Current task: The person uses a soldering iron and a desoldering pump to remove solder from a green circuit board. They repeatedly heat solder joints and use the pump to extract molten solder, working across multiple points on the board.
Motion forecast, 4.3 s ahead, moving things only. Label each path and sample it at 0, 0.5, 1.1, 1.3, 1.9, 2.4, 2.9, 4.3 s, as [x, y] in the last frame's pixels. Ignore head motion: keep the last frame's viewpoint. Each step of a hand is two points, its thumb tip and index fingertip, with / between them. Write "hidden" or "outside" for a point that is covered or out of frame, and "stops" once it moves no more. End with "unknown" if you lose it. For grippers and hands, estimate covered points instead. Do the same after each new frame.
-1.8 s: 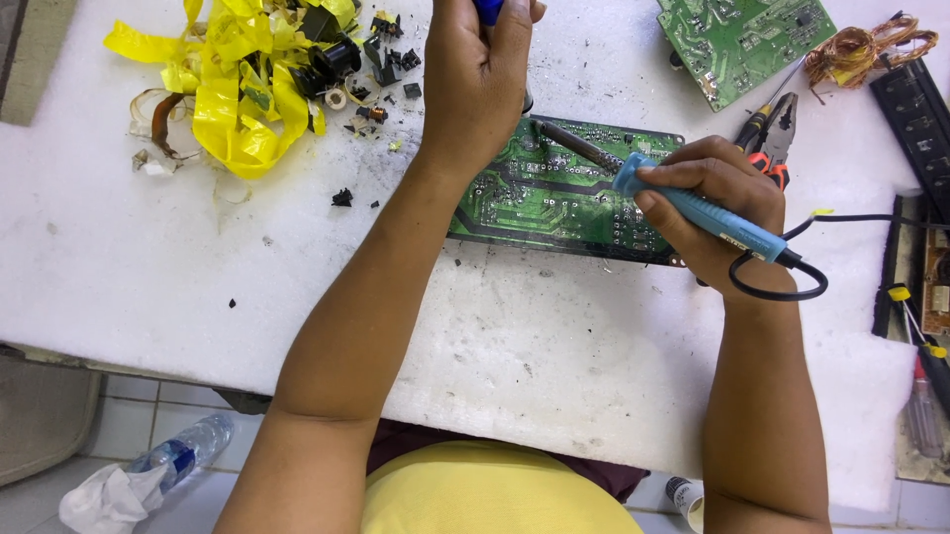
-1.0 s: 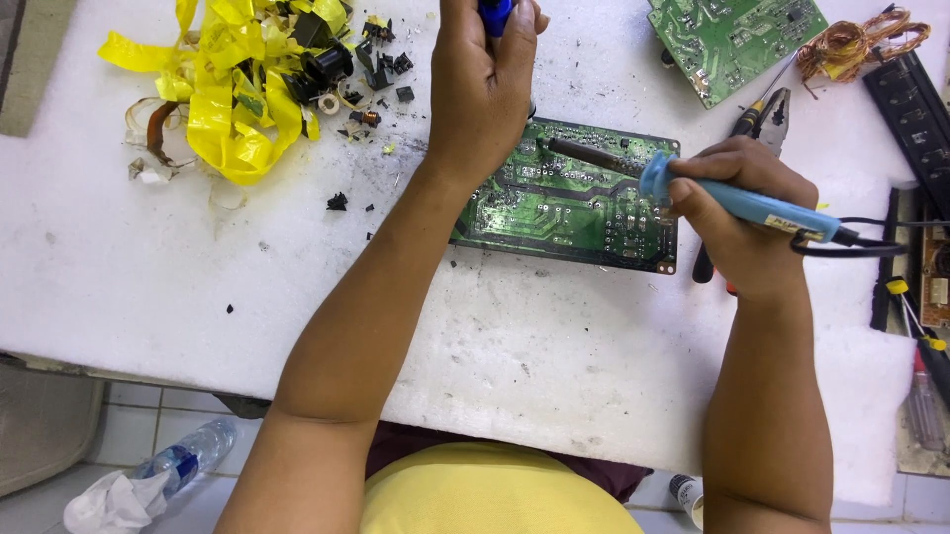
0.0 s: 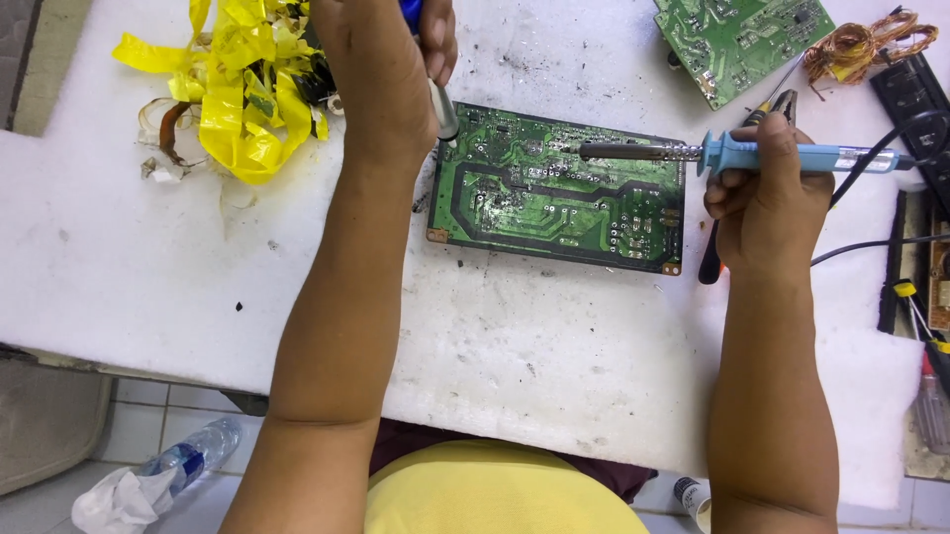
light blue soldering iron: [739, 156] [800, 151] [872, 142] [915, 148] outside outside outside [794, 148]
blue and silver desoldering pump: [423, 52] [509, 62] [511, 94] [516, 97] [569, 30] outside outside [451, 148]
large dark green rectangular circuit board: [558, 188] [558, 188] [558, 188] [568, 193] [631, 137] [639, 64] [619, 114] [565, 118]
left hand: outside/[438, 23] outside/[520, 18] [553, 102]/[555, 84] [525, 108]/[560, 104] [613, 69]/[589, 70] [595, 3]/outside [616, 35]/[598, 24] [513, 175]/[502, 147]
right hand: [774, 117]/[738, 142] [857, 111]/[810, 145] outside/[881, 136] outside/[919, 145] outside outside outside [850, 108]/[801, 135]

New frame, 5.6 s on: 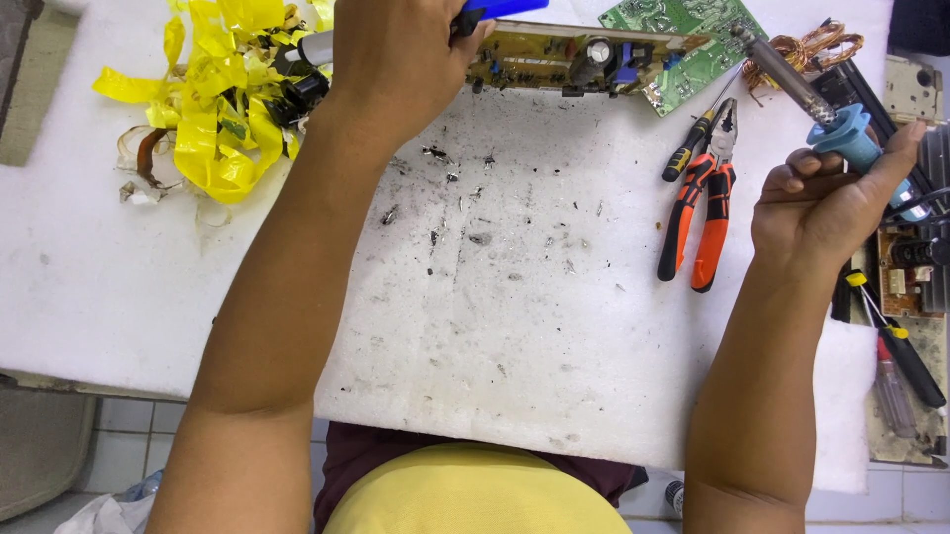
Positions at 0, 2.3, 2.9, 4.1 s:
light blue soldering iron: [849, 139] [888, 138] [672, 149] [668, 162]
blue and silver desoldering pump: [416, 30] outside [365, 30] [394, 59]
large dark green rectangular circuit board: [549, 59] [514, 147] stops
smaller light green circuit board: [687, 37] [615, 16] [578, 52] [578, 52]
left hand: [487, 26]/[468, 3] [523, 16]/[526, 10] outside [420, 55]/[421, 19]
right hand: [921, 135]/[847, 155] outside/[896, 131] [708, 118]/[672, 136] [709, 126]/[676, 146]

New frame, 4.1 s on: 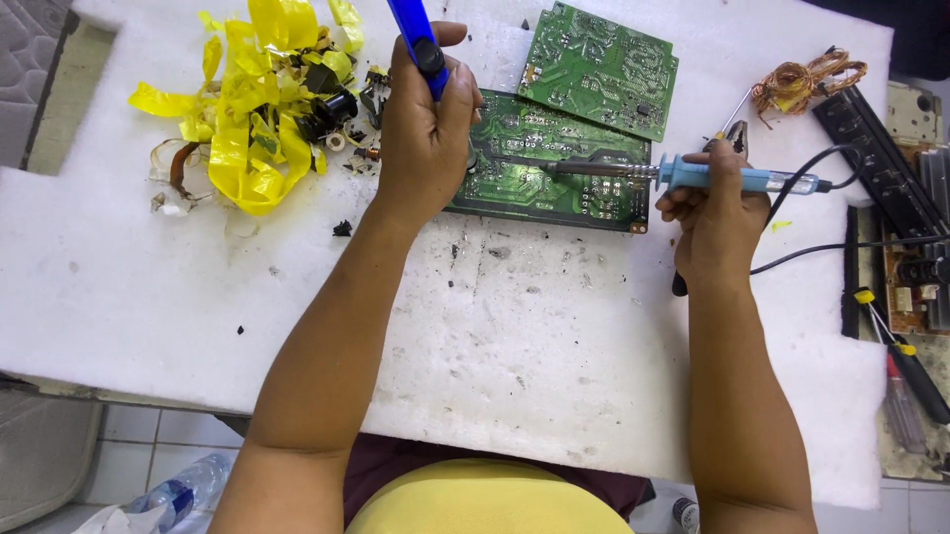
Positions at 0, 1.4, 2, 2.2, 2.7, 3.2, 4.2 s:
light blue soldering iron: [687, 175] [716, 162] [706, 165] [743, 161] [733, 163] [725, 154] [709, 160]
blue and silver desoldering pump: [435, 74] [434, 73] [455, 103] [498, 186] [495, 234] [487, 219] [489, 206]
large dark green rectangular circuit board: [537, 160] [537, 160] [537, 160] [534, 154] [520, 185] [534, 175] [539, 151]
left hand: [460, 71]/[462, 38] [458, 76]/[462, 44] [504, 115]/[484, 110] [547, 214]/[530, 182] [491, 243]/[524, 235] [496, 230]/[522, 219] [505, 204]/[519, 204]
right hand: [728, 141]/[694, 160] [745, 144]/[724, 156] [747, 143]/[714, 156] [784, 144]/[746, 153] [779, 143]/[738, 153] [778, 147]/[731, 146] [748, 139]/[715, 149]

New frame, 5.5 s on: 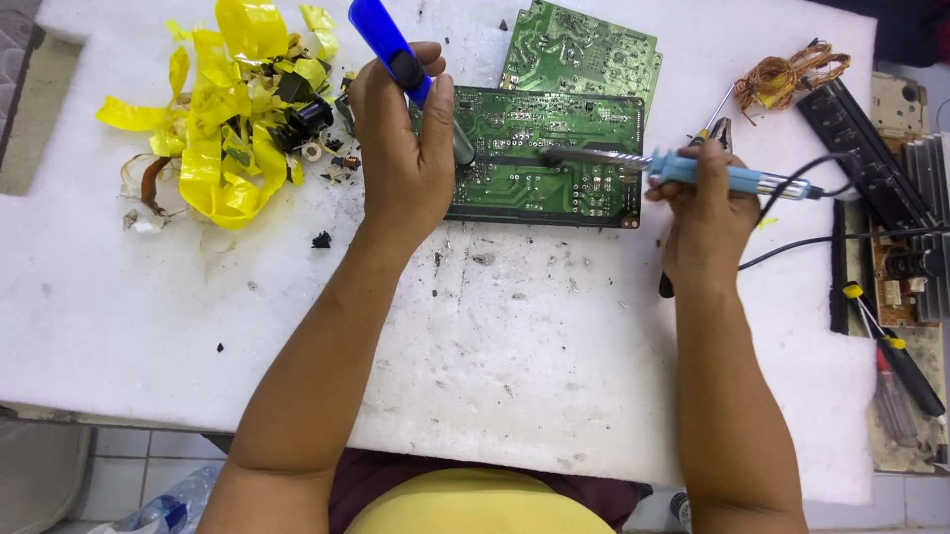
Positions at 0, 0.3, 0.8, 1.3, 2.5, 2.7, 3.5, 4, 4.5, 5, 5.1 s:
light blue soldering iron: [677, 169] [678, 172] [664, 175] [656, 170] [656, 183] [640, 187] [643, 190] [637, 200] [619, 216] [608, 226] [605, 229]
blue and silver desoldering pump: [417, 86] [417, 86] [426, 82] [418, 86] [392, 78] [399, 85] [406, 87] [408, 89] stops
left hand: [441, 86]/[439, 55] [442, 84]/[436, 54] [454, 87]/[446, 55] [447, 85]/[441, 52] [417, 79]/[413, 46] [425, 82]/[421, 49] [433, 87]/[428, 53] [435, 91]/[428, 56] [436, 91]/[431, 57] stops
right hand: [716, 144]/[689, 160] [718, 148]/[687, 161] [700, 150]/[678, 163] [691, 149]/[674, 160] [670, 175]/[669, 170] [652, 181]/[651, 173] [654, 185]/[654, 175] [644, 197]/[642, 185] [615, 216]/[625, 205] [600, 229]/[610, 224] [595, 232]/[602, 230]

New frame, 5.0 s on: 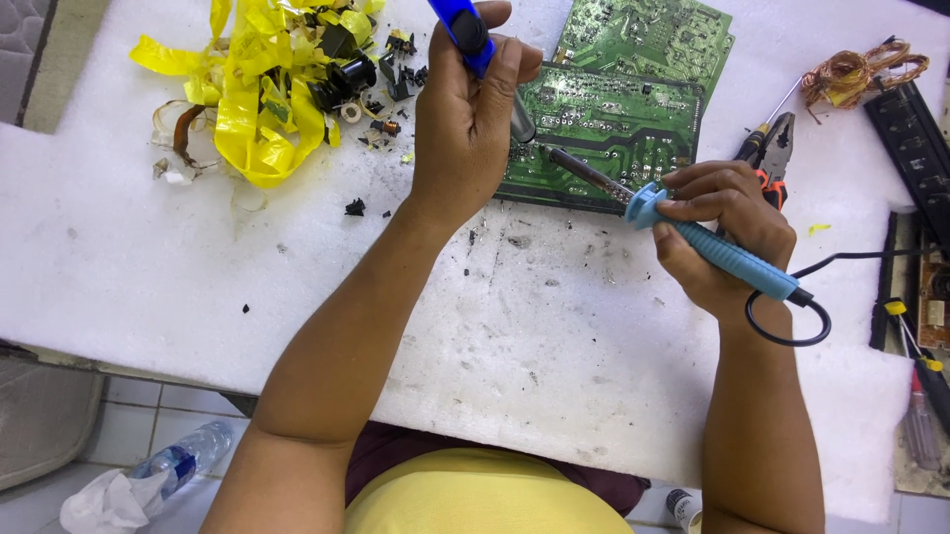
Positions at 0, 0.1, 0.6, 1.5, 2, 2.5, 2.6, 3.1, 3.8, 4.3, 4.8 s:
light blue soldering iron: [663, 217] [660, 220] [677, 206] [701, 187] [687, 192] [686, 194] [684, 192] [686, 194] [677, 207] [663, 219] [661, 220]
blue and silver desoldering pump: [478, 53] [480, 52] [479, 54] [433, 48] [426, 53] [391, 77] [382, 75] [390, 75] [469, 64] [471, 69] [482, 77]
left hand: [509, 54]/[507, 19] [509, 55]/[507, 18] [512, 57]/[508, 19] [433, 15]/[450, 5] outside [296, 15]/[431, 82] outside/[421, 58] [345, 2]/[378, 20] [482, 41]/[489, 14] [485, 47]/[492, 25] [504, 56]/[506, 50]
right hand: [653, 219]/[665, 215] [649, 222]/[658, 220] [673, 200]/[687, 200] [716, 186]/[715, 173] [698, 192]/[696, 179] [696, 191]/[695, 177] [693, 191]/[692, 178] [698, 192]/[696, 179] [678, 204]/[683, 196] [653, 224]/[664, 217] [655, 222]/[665, 215]

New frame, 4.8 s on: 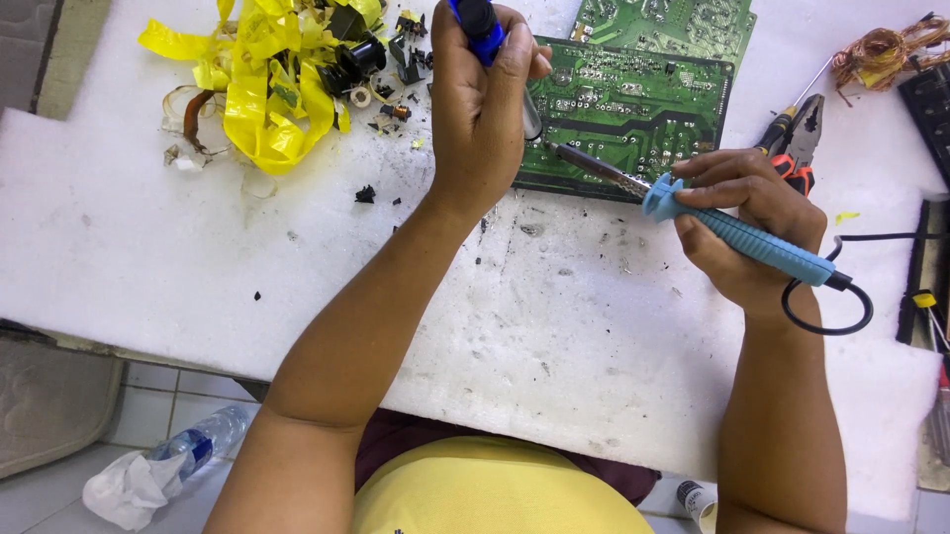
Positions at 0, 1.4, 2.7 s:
light blue soldering iron: [680, 208] [727, 171] [714, 166]
blue and silver desoldering pump: [494, 56] [412, 67] [483, 50]
left hand: [518, 34]/[520, 27] outside/[439, 29] [496, 21]/[498, 2]
right hand: [673, 210]/[684, 203] [761, 150]/[747, 163] [727, 158]/[726, 154]

